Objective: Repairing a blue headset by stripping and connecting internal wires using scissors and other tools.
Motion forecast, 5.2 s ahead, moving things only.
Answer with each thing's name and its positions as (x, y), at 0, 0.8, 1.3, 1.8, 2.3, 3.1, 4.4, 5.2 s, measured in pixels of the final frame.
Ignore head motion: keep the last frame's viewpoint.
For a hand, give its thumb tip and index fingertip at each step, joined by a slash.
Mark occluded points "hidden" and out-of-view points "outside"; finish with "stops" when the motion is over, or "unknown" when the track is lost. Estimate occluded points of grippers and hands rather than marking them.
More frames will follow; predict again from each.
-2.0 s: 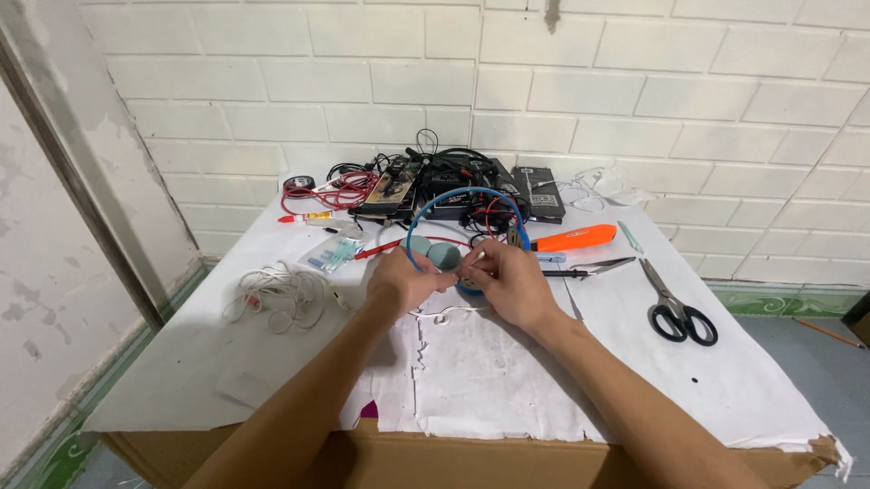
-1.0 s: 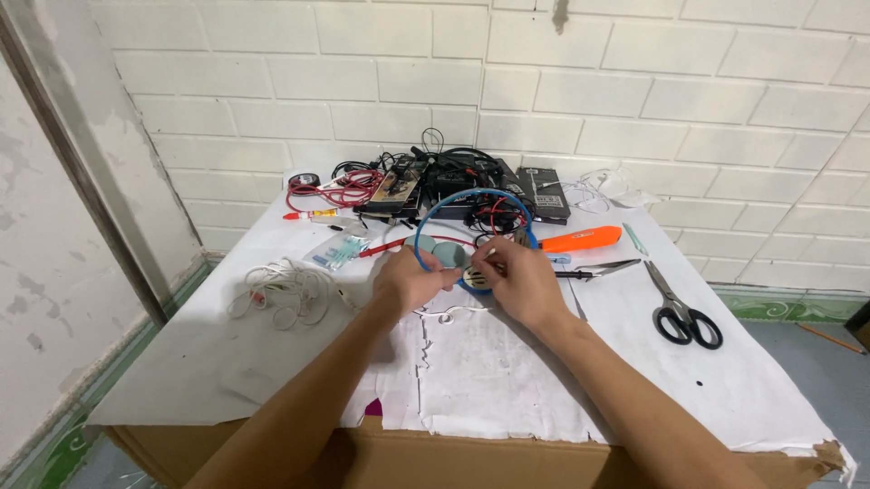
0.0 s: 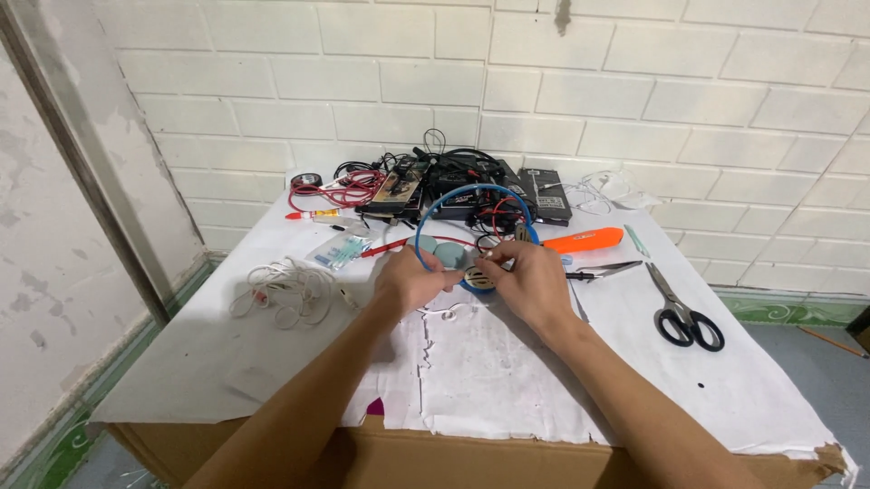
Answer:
right hand: (486, 263)/(483, 261) (501, 266)/(503, 268) (484, 267)/(480, 264) (484, 261)/(479, 259) (491, 264)/(489, 265) (491, 266)/(484, 261) (489, 266)/(487, 267) (484, 267)/(479, 269)

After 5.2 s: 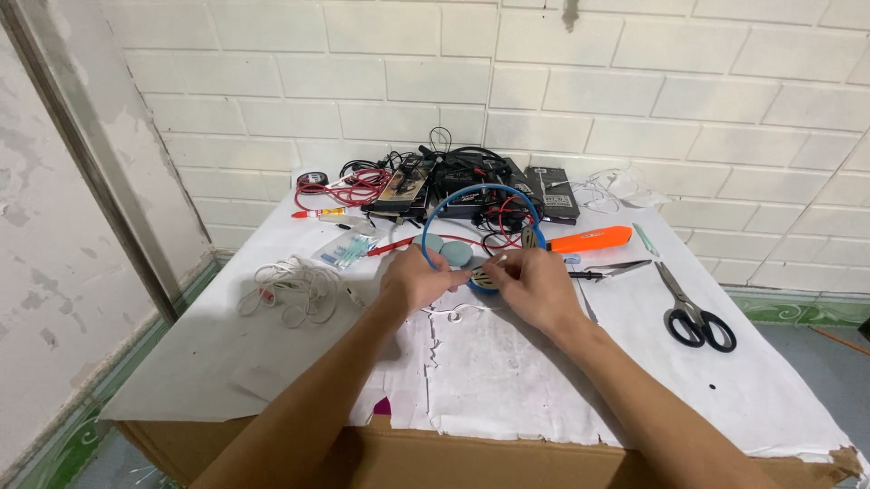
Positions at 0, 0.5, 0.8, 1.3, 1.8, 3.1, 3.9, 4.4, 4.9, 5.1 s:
thin cotton swab: (498, 261) (504, 257) (514, 252) (500, 259) (508, 255) hidden (498, 261) (495, 264) (496, 261) (501, 255)
right hand: (491, 266)/(486, 267) (496, 266)/(492, 268) (511, 262)/(513, 262) (494, 265)/(489, 267) (503, 262)/(501, 261) (507, 264)/(513, 273) (494, 269)/(490, 264) (488, 269)/(484, 270) (489, 271)/(487, 271) (496, 265)/(494, 266)

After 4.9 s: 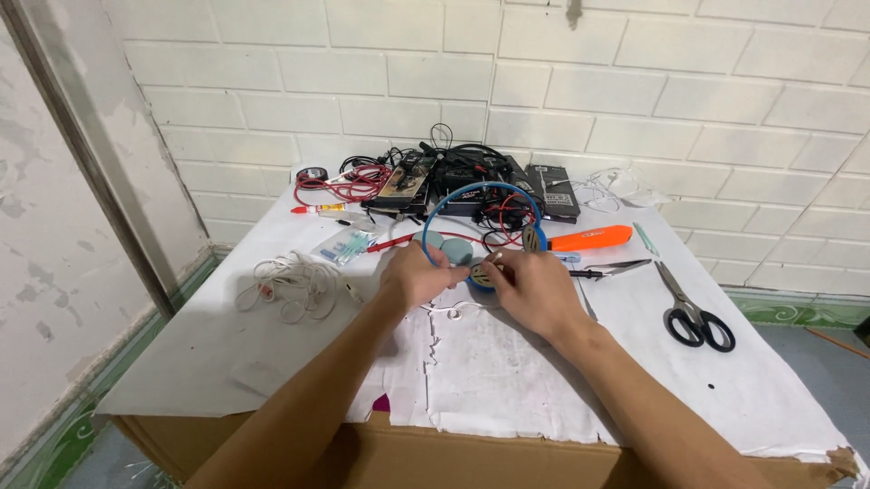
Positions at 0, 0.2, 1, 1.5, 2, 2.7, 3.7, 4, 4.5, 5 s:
right hand: (489, 268)/(487, 268) (497, 262)/(494, 264) (509, 258)/(513, 261) (520, 260)/(519, 261) (510, 261)/(504, 261) (515, 261)/(514, 266) (496, 266)/(488, 271) (492, 263)/(487, 268) (502, 271)/(494, 278) (516, 265)/(514, 273)

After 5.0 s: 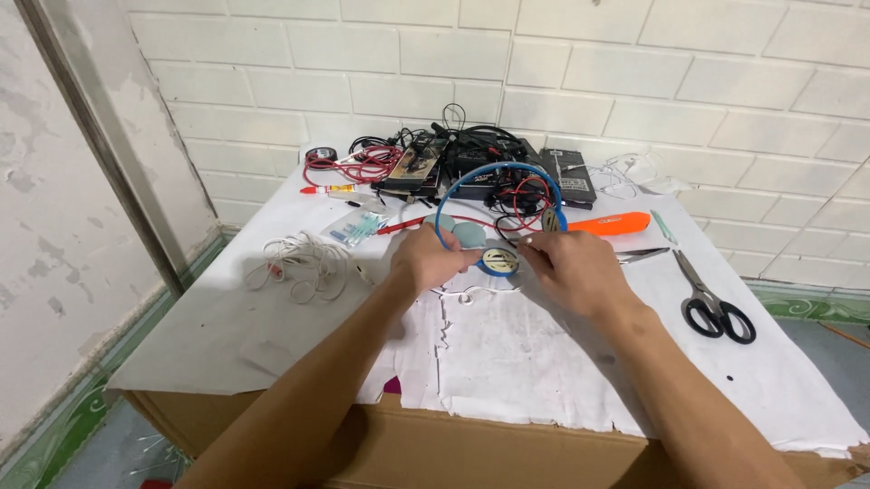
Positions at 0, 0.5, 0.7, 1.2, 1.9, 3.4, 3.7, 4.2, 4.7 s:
thin cotton swab: (526, 240) (513, 242) stops
right hand: (531, 249)/(529, 258) (506, 250)/(503, 258) (514, 250)/(515, 256) (514, 246)/(511, 250) (503, 254)/(499, 258) (510, 254)/(509, 254) (503, 254)/(499, 255) (506, 254)/(509, 258) (508, 253)/(514, 259)

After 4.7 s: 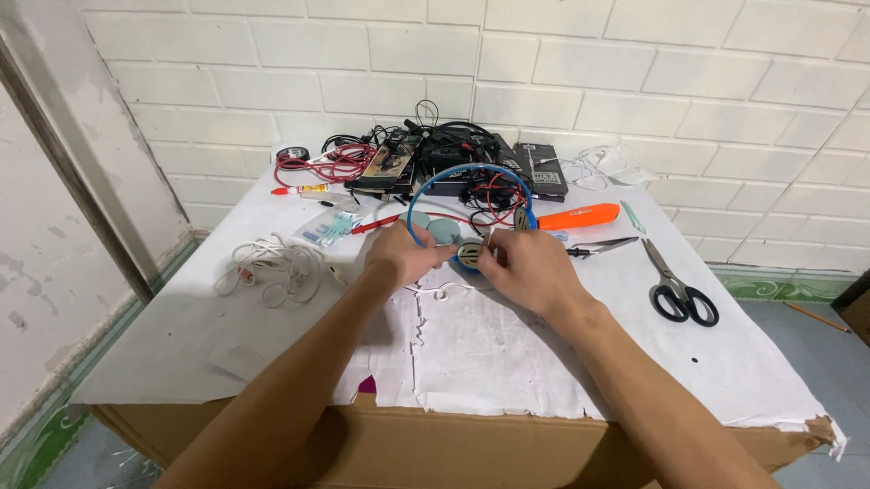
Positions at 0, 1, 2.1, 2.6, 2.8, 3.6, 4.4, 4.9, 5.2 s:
blue headset: (470, 213) (469, 212) (470, 211) (472, 211) (472, 215) (471, 210) (439, 175) (517, 215) (596, 254)
thin cotton swab: (485, 240) (485, 239) (492, 238) (497, 236) (484, 242) (486, 237) (573, 175) hidden hidden
left hand: (452, 254)/(442, 266) (453, 255)/(441, 263) (452, 256)/(441, 265) (455, 256)/(441, 268) (456, 255)/(441, 268) (456, 253)/(440, 268) (399, 188)/(402, 225) (472, 215)/(460, 241) (565, 242)/(538, 253)
right hand: (481, 248)/(487, 254) (479, 247)/(480, 246) (484, 247)/(481, 253) (498, 254)/(505, 260) (480, 254)/(484, 269) (483, 254)/(492, 263) (568, 192)/(567, 206) (623, 171)/(601, 167) (621, 208)/(626, 185)

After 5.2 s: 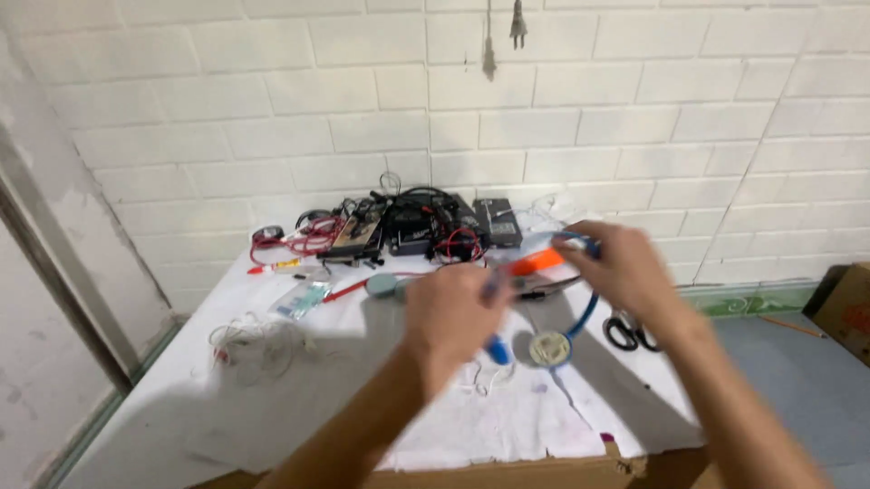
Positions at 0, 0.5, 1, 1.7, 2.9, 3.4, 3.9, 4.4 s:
blue headset: (544, 296) (607, 351) (607, 363) stops
light blue utility knife: (481, 291) (481, 291) (481, 291) (481, 291) (481, 291) (474, 272) (469, 257) (556, 422)
white audio cable: (476, 384) (476, 384) (476, 384) (476, 384) (476, 384) (476, 384) (476, 384) (424, 369)
left hand: (511, 289)/(492, 301) (714, 417)/(659, 398) (482, 402)/(497, 380) (314, 352)/(355, 319) unknown
right hand: (556, 252)/(559, 231) (668, 303)/(659, 286) (669, 353)/(630, 311) (546, 428)/(516, 362) (462, 333)/(461, 334) (500, 272)/(486, 268) (503, 261)/(506, 271) (565, 425)/(558, 393)

